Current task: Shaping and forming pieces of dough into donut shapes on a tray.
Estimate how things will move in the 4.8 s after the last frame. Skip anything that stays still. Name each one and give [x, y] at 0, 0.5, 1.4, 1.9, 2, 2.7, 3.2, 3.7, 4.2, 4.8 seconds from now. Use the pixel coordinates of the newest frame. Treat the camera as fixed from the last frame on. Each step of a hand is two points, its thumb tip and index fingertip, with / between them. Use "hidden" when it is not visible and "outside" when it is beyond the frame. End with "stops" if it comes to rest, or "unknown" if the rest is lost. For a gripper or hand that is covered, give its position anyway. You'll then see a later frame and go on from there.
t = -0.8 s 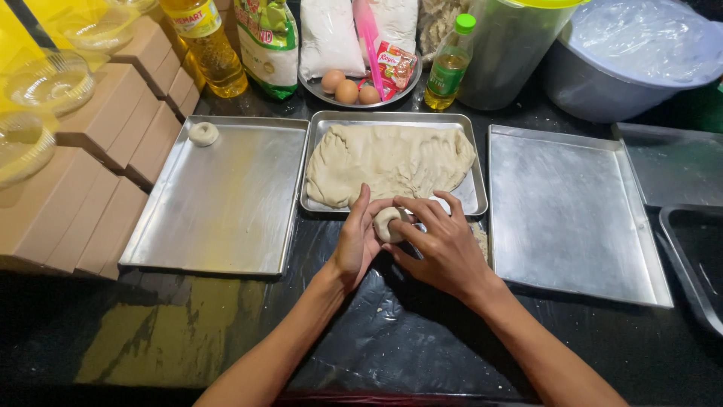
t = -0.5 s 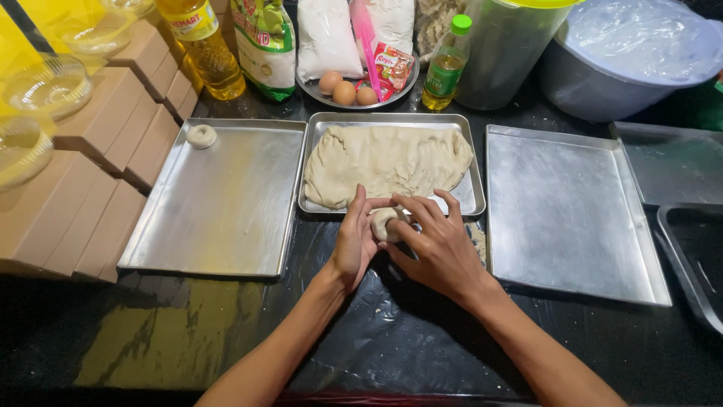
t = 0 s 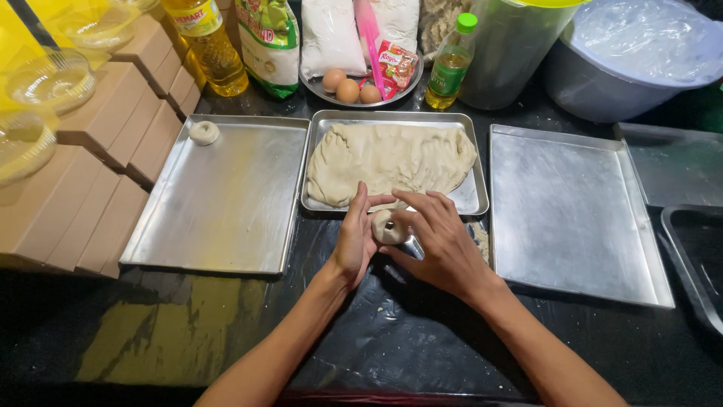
ring-shaped piece of dough: [390, 226] [392, 225] [390, 224] [384, 224] [383, 224] [394, 219] [407, 211] [407, 214] [403, 218] [388, 234]
left hand: [356, 186]/[395, 198] [358, 186]/[396, 192] [359, 187]/[394, 190] [354, 187]/[387, 186] [350, 186]/[384, 184] [343, 183]/[390, 187] [386, 202]/[400, 199] [394, 203]/[407, 196] [379, 195]/[402, 202] [371, 191]/[418, 212]
right hand: [387, 252]/[393, 214] [387, 248]/[388, 201] [393, 243]/[394, 199] [389, 235]/[389, 210] [389, 236]/[388, 208] [404, 215]/[394, 202] [426, 201]/[408, 199] [425, 205]/[410, 199] [416, 214]/[403, 201] [395, 236]/[393, 210]

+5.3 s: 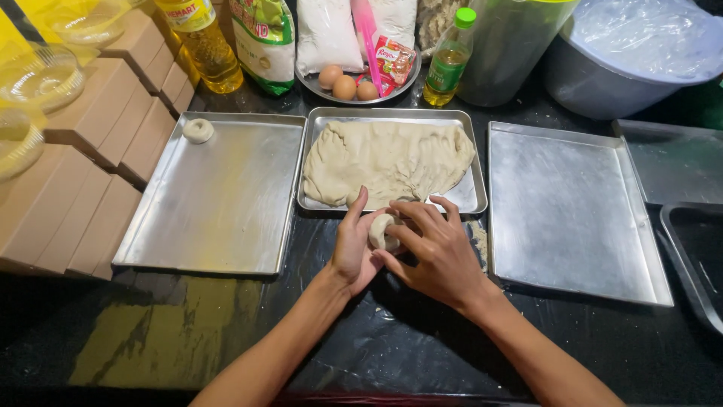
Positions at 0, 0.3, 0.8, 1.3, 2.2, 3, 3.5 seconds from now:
left hand: [359, 189]/[410, 204] [355, 191]/[406, 206] [345, 188]/[400, 212] [342, 188]/[399, 205] [352, 189]/[398, 203] [336, 190]/[392, 199] [335, 191]/[392, 200]
right hand: [382, 257]/[392, 235] [378, 262]/[388, 241] [384, 257]/[392, 231] [391, 245]/[388, 212] [391, 238]/[389, 216] [382, 236]/[385, 215] [382, 236]/[381, 217]

